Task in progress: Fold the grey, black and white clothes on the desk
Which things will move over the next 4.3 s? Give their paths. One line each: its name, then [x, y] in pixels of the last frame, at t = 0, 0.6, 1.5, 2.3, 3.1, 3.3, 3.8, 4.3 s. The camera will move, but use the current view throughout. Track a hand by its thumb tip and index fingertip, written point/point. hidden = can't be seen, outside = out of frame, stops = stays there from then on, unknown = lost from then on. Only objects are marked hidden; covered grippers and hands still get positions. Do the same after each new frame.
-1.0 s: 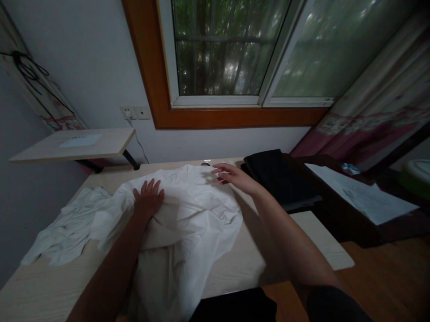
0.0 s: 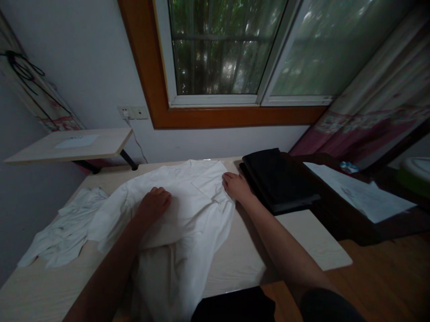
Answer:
white T-shirt: [180, 224] [179, 219] [183, 218] [189, 217] [189, 217] [190, 216] [193, 228] [194, 227]
left hand: [169, 197]/[170, 199] [161, 195]/[161, 187] [165, 187]/[165, 179] [164, 188]/[164, 180] [168, 193]/[171, 184] [171, 197]/[176, 188] [185, 210]/[178, 216] [180, 202]/[183, 193]
right hand: [225, 181]/[222, 177] [226, 178]/[224, 174] [230, 188]/[231, 178] [250, 200]/[243, 180] [212, 195]/[208, 193] [210, 200]/[208, 194] [212, 223]/[212, 219] [213, 197]/[211, 186]

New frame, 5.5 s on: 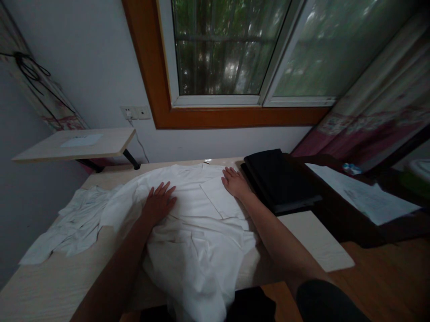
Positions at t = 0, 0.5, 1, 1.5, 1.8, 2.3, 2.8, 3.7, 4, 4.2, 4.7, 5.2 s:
left hand: [174, 199]/[176, 188] [175, 199]/[176, 188] [174, 199]/[175, 188] [174, 199]/[174, 188] [174, 199]/[174, 188] [172, 199]/[173, 190] [169, 199]/[170, 189] [167, 199]/[167, 189] [167, 199]/[168, 190] [165, 198]/[167, 190] [156, 195]/[156, 188] [150, 196]/[150, 189]
right hand: [223, 178]/[223, 171] [203, 183]/[204, 174] [221, 174]/[223, 167] [215, 189]/[217, 179] [214, 193]/[214, 183] [214, 194]/[211, 184] [221, 186]/[217, 177] [212, 202]/[211, 190] [217, 205]/[215, 193] [223, 199]/[221, 189] [227, 197]/[223, 187] [226, 196]/[222, 188]

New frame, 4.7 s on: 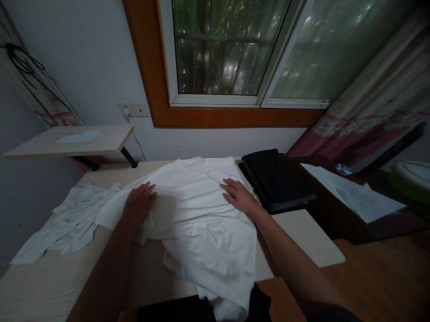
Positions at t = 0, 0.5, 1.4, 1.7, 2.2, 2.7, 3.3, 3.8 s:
white T-shirt: [200, 221] [200, 221] [196, 222] [193, 227] [195, 226] stops
left hand: [154, 193]/[154, 186] [148, 194]/[148, 187] [148, 186]/[148, 178] [153, 188]/[156, 179] [177, 187]/[176, 179] [176, 184]/[173, 175] [182, 178]/[182, 169] [179, 175]/[176, 167]
right hand: [225, 195]/[221, 186] [224, 195]/[220, 186] [216, 207]/[215, 196] [205, 222]/[204, 209] [214, 178]/[214, 171] [219, 175]/[219, 168] [216, 178]/[215, 170] [215, 173]/[215, 166]

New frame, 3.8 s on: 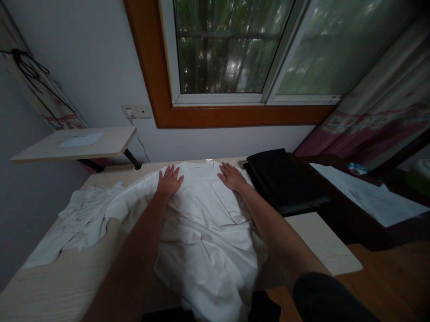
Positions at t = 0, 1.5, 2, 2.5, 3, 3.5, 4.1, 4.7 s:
left hand: [183, 177]/[179, 168] [180, 181]/[176, 173] [186, 188]/[183, 178] [185, 185]/[181, 175] stops

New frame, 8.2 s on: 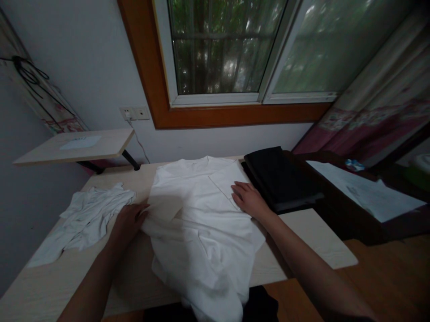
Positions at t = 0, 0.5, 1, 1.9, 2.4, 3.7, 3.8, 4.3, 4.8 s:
left hand: [147, 212]/[150, 206] [143, 195]/[145, 191] [141, 202]/[139, 193] [134, 201]/[137, 194] [146, 205]/[149, 196] [141, 208]/[150, 200] [142, 209]/[152, 201] [142, 206]/[144, 209] [142, 205]/[146, 201]
right hand: [234, 194]/[231, 186] [229, 188]/[228, 179] [226, 186]/[224, 179] [183, 236]/[176, 228] [186, 227]/[181, 225] [181, 212]/[177, 213] [182, 211]/[177, 211] [195, 188]/[192, 183] [194, 195]/[190, 187]

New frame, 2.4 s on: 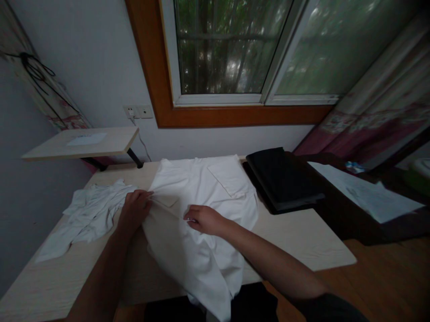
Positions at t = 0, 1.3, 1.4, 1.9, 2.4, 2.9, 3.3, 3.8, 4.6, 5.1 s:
white T-shirt: [197, 218] [198, 220] [198, 220] [198, 219] [197, 220] [197, 219] [196, 219] [195, 203] [196, 202] [194, 193]
left hand: [150, 202]/[153, 193] [145, 205]/[153, 197] [145, 205]/[155, 198] [146, 202]/[148, 206] [146, 202]/[149, 198] [145, 202]/[146, 195] [146, 199]/[147, 190] [152, 182]/[152, 177] [158, 210]/[161, 203] [159, 196]/[161, 189]
right hand: [189, 224]/[184, 222] [184, 209]/[180, 210] [185, 208]/[181, 208] [198, 186]/[194, 181] [197, 193]/[193, 185] [227, 188]/[224, 188] [233, 201]/[231, 192] [227, 186]/[226, 177] [234, 197]/[231, 188] [228, 187]/[226, 179]

